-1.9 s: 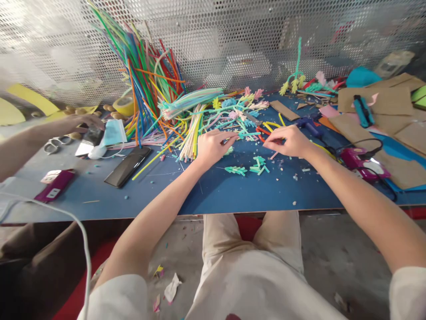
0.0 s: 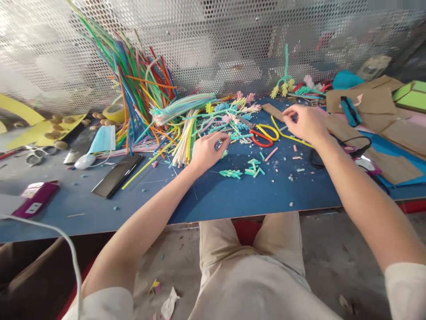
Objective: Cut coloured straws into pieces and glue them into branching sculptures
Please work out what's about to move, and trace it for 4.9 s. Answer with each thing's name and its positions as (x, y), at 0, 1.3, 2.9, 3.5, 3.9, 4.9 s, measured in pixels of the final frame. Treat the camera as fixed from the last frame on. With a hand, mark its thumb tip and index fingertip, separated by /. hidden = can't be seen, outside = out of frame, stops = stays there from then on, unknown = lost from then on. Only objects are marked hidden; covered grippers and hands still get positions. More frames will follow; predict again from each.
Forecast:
blue hot glue gun: (293, 118) (299, 95) (265, 136) (281, 119) (284, 126) (284, 126)
left hand: (228, 140)/(229, 140) (225, 139)/(227, 138) (232, 145)/(234, 144) (227, 140)/(229, 140) (228, 140)/(227, 139) (236, 145)/(235, 145)
right hand: (284, 120)/(283, 117) (290, 105)/(285, 111) (264, 147)/(272, 153) (284, 128)/(291, 115) unknown

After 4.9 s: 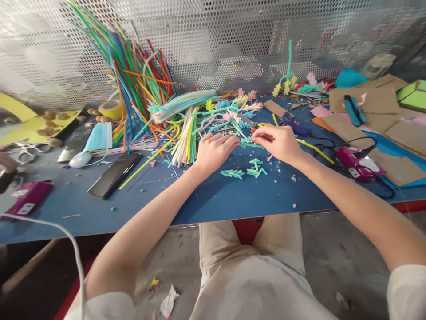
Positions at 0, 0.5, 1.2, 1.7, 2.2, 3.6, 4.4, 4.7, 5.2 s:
teal branching straw sculpture: (244, 141) (245, 143) (245, 142) (243, 140) (243, 140) (235, 137) stops
left hand: (238, 144)/(237, 144) (240, 145)/(238, 144) (239, 145)/(237, 144) (236, 142)/(234, 141) (235, 142)/(235, 140) (226, 140)/(228, 139) stops
right hand: (253, 141)/(253, 141) (251, 144)/(249, 146) (251, 145)/(249, 148) (253, 144)/(254, 142) (254, 141)/(253, 141) (264, 165)/(258, 165) (259, 152)/(257, 154) (260, 150)/(256, 151) (257, 153)/(254, 154)

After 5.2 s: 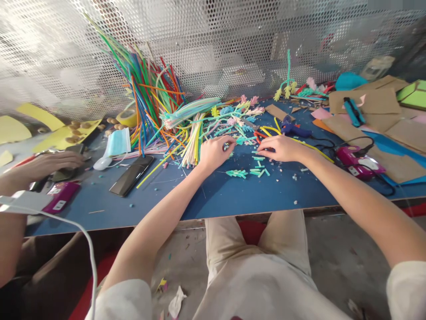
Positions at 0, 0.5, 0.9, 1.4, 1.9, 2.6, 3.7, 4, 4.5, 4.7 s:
blue hot glue gun: (294, 129) (294, 129) (294, 129) (294, 129) (294, 129) (294, 129) (294, 129) (294, 129) (294, 129) (298, 119)
scissors with red and yellow handles: (264, 133) (264, 133) (263, 136) (276, 118) (259, 137) (260, 138) (259, 141) (267, 134) stops
teal branching straw sculpture: (241, 140) (242, 139) (242, 138) (238, 136) (231, 129) (233, 132) (234, 133) stops
left hand: (233, 144)/(234, 144) (233, 144)/(235, 143) (233, 144)/(235, 143) (231, 140)/(232, 139) (223, 134)/(225, 135) (226, 135)/(227, 137) (228, 136)/(229, 138) stops
right hand: (260, 153)/(257, 155) (294, 120)/(290, 121) (266, 139)/(266, 132) (269, 124)/(275, 125) (253, 148)/(265, 137) (252, 148)/(266, 137) (248, 150)/(268, 148) (255, 141)/(276, 144) (264, 134)/(267, 127) (271, 128)/(270, 123)

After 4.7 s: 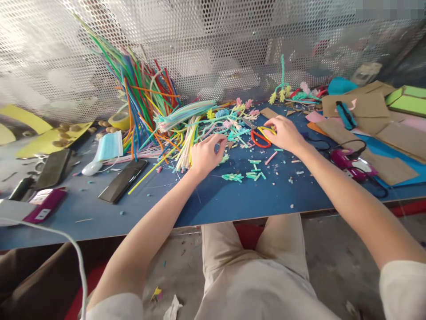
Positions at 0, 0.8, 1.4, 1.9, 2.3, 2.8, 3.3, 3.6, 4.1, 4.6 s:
blue hot glue gun: (294, 124) (303, 97) (271, 139) (269, 141) (269, 141) (284, 116) (289, 134) stops
teal branching straw sculpture: (232, 137) (233, 139) (237, 143) stops
right hand: (267, 131)/(265, 127) (295, 106)/(292, 103) (262, 150)/(270, 152) (261, 151)/(272, 154) (262, 151)/(272, 154) (281, 127)/(287, 119) (259, 164)/(260, 161) (262, 159)/(263, 159) (264, 159)/(264, 159) (257, 171)/(260, 172)

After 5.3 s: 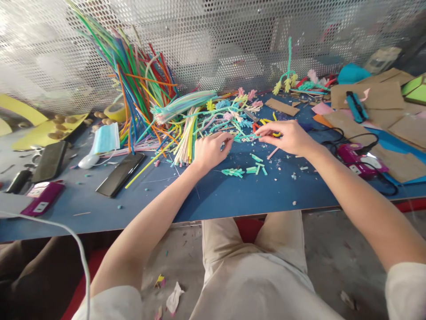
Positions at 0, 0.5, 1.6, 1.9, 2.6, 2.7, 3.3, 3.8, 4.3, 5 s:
teal branching straw sculpture: (240, 137) (246, 141) (246, 141) (246, 141) (245, 140) (245, 140) (244, 140) (244, 139) (245, 139) (233, 125)
left hand: (231, 140)/(232, 139) (237, 145)/(239, 144) (236, 143)/(238, 143) (237, 144)/(238, 143) (237, 144)/(238, 143) (237, 144)/(238, 143) (235, 144)/(237, 143) (235, 142)/(237, 142) (236, 142)/(237, 142) (223, 133)/(225, 133)
right hand: (260, 142)/(257, 139) (256, 142)/(254, 146) (255, 138)/(253, 141) (254, 140)/(251, 142) (254, 142)/(252, 144) (254, 142)/(252, 144) (254, 144)/(249, 144) (253, 142)/(252, 140) (256, 137)/(251, 137) (266, 132)/(265, 124)

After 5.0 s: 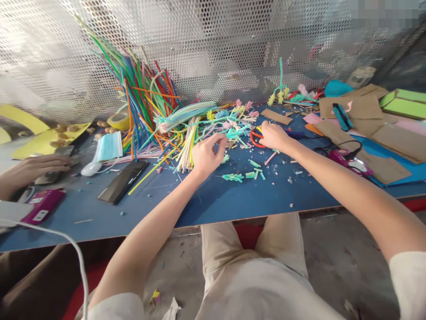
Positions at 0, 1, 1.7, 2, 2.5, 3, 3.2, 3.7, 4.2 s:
scissors with red and yellow handles: (258, 136) (264, 133) (266, 136) (265, 135) (259, 136) (268, 124) (265, 128) (273, 134) (273, 134)
teal branching straw sculpture: (234, 133) (215, 113) (231, 123) (231, 125) (229, 127) (227, 125) (228, 130) (229, 135) (232, 136)
left hand: (224, 141)/(226, 141) (212, 126)/(212, 132) (224, 137)/(226, 142) (226, 138)/(225, 142) (224, 137)/(223, 143) (223, 132)/(222, 139) (221, 138)/(221, 140) (222, 143)/(223, 143) (223, 141)/(224, 140)
right hand: (263, 140)/(262, 132) (254, 144)/(272, 137) (255, 149)/(272, 134) (255, 148)/(272, 134) (254, 143)/(269, 140) (262, 131)/(273, 136) (261, 133)/(271, 134) (244, 153)/(242, 152) (241, 153)/(242, 155)

